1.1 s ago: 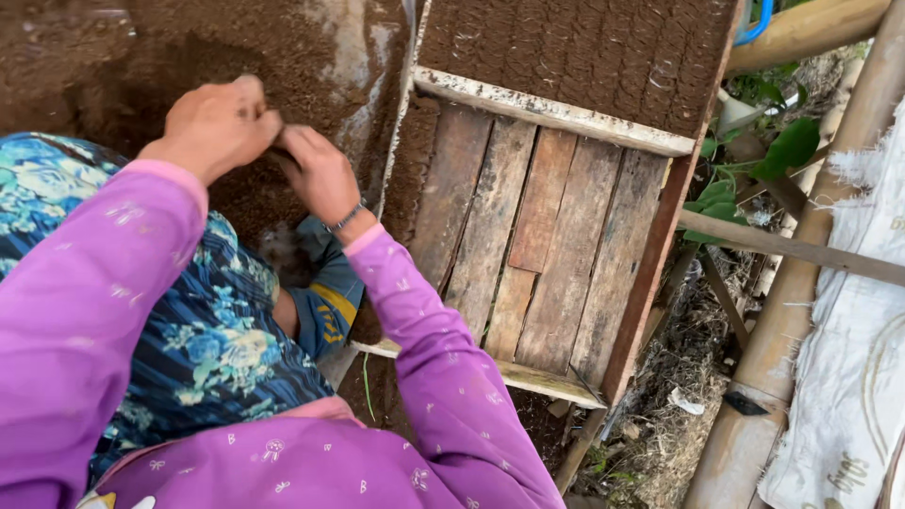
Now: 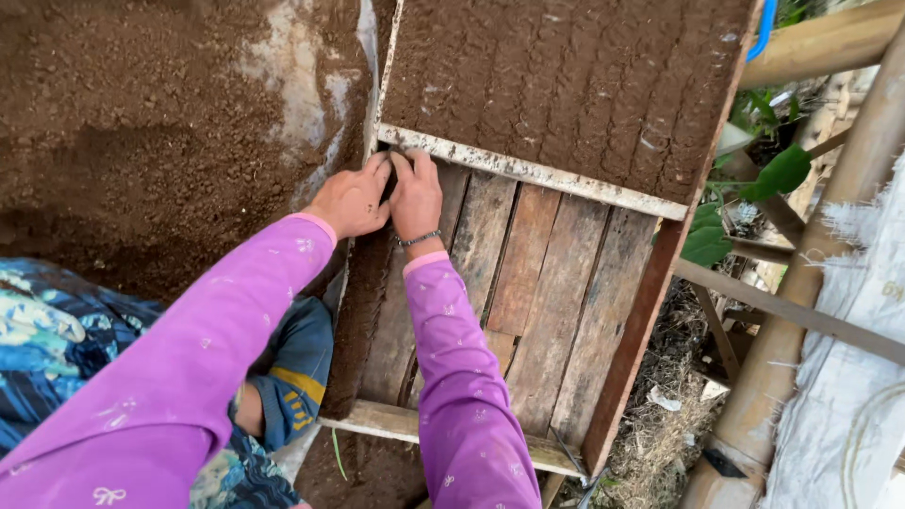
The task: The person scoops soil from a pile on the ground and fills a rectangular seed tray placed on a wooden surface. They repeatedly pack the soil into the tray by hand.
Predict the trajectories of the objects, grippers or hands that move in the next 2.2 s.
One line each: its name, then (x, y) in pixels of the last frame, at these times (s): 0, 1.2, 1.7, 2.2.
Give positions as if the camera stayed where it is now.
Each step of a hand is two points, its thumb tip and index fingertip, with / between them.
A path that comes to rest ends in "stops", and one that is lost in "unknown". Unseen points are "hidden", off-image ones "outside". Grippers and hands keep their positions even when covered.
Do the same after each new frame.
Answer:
left hand: (390, 209)/(391, 171) (191, 267)/(189, 235) (70, 296)/(77, 301) unknown
right hand: (406, 180)/(397, 159) (367, 235)/(403, 201) (323, 356)/(337, 332) (191, 378)/(170, 327)

